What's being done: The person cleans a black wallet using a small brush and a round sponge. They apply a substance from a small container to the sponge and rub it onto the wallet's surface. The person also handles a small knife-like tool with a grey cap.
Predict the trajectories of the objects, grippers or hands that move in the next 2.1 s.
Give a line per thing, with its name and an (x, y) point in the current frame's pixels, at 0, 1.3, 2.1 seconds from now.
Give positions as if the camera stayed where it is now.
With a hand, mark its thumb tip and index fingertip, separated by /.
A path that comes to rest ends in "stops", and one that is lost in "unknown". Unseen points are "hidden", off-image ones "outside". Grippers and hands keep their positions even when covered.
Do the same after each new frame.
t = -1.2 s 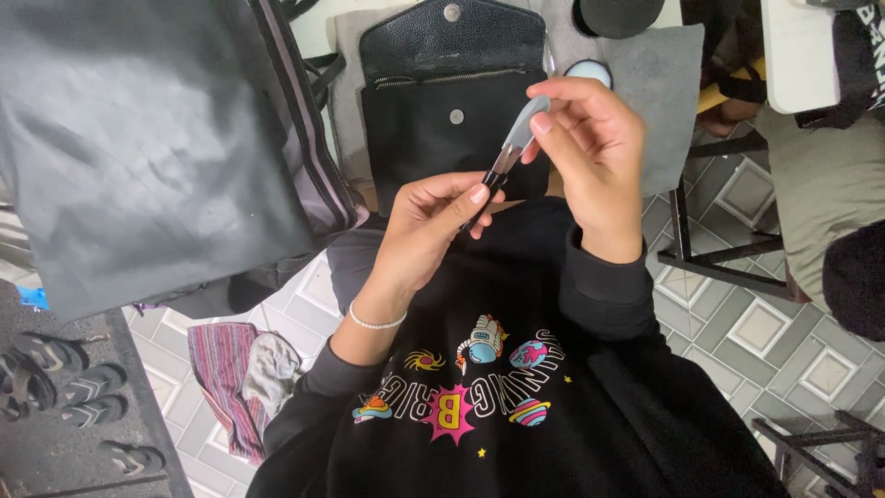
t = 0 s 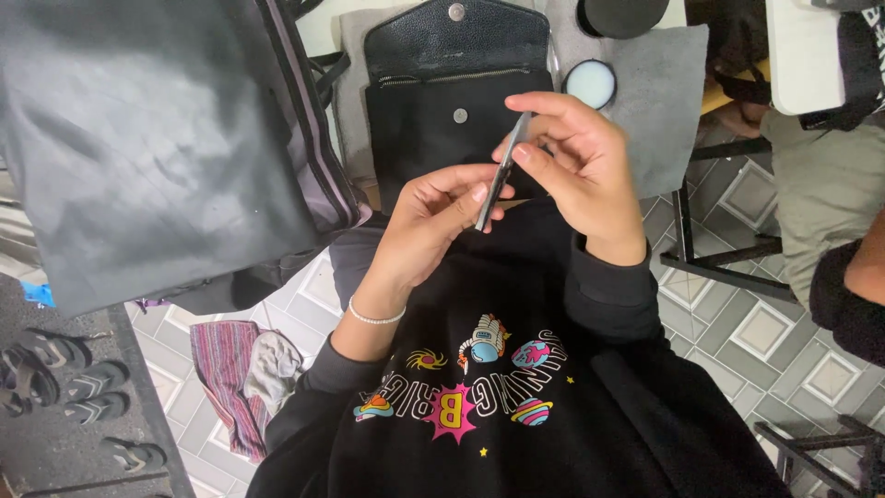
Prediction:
small knife-like tool with grey cap: (503, 170) (493, 124) outside
left hand: (484, 192)/(504, 170) (471, 135)/(473, 121) outside
right hand: (513, 145)/(509, 105) (495, 142)/(495, 111) outside

